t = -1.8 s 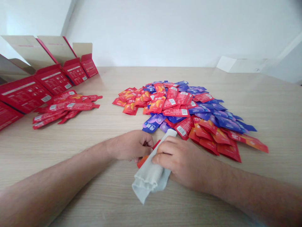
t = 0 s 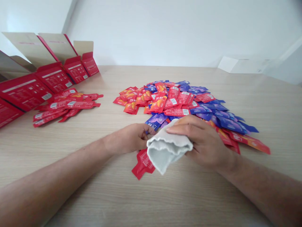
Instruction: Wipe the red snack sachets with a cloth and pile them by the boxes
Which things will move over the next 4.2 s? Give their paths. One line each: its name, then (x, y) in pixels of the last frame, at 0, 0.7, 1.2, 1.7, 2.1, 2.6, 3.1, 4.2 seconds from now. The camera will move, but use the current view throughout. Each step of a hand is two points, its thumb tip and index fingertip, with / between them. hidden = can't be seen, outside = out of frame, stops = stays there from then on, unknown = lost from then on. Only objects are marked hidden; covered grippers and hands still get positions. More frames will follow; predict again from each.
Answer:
white folded cloth: (168, 146) (157, 160) (154, 171) (157, 156) (156, 159) (154, 173) (155, 161) (154, 171)
right hand: (175, 141)/(168, 134) (164, 156)/(158, 155) (161, 162)/(156, 161) (162, 158)/(157, 157) (162, 159)/(156, 158) (160, 165)/(155, 163) (161, 160)/(155, 158) (160, 163)/(154, 162)

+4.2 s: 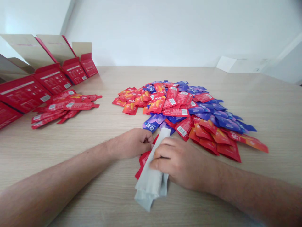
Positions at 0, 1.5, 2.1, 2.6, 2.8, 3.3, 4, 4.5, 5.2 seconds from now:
white folded cloth: (152, 174) (152, 166) (152, 173) (153, 163) (152, 169) (152, 167) (152, 167) (151, 170) (152, 166)

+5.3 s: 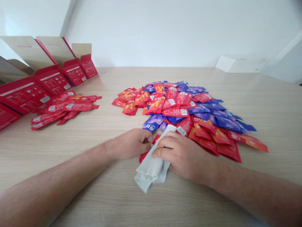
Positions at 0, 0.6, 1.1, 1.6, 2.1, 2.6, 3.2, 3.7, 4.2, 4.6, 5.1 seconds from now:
white folded cloth: (153, 163) (152, 165) (151, 168) (152, 168) (152, 165) (151, 172) (152, 171) (153, 164) (152, 169) (151, 170) (153, 162)

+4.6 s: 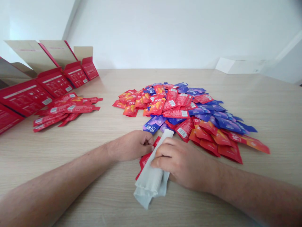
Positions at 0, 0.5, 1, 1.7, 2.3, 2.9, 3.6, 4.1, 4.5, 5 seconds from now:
white folded cloth: (152, 173) (154, 164) (152, 174) (152, 172) (152, 174) (152, 167) (152, 171) (153, 167) (154, 165) (152, 173)

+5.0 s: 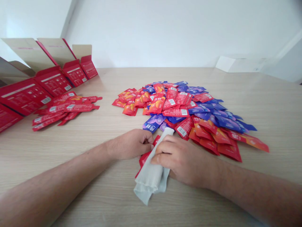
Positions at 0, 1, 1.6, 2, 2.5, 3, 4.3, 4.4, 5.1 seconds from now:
white folded cloth: (152, 171) (152, 169) (152, 164) (152, 169) (152, 165) stops

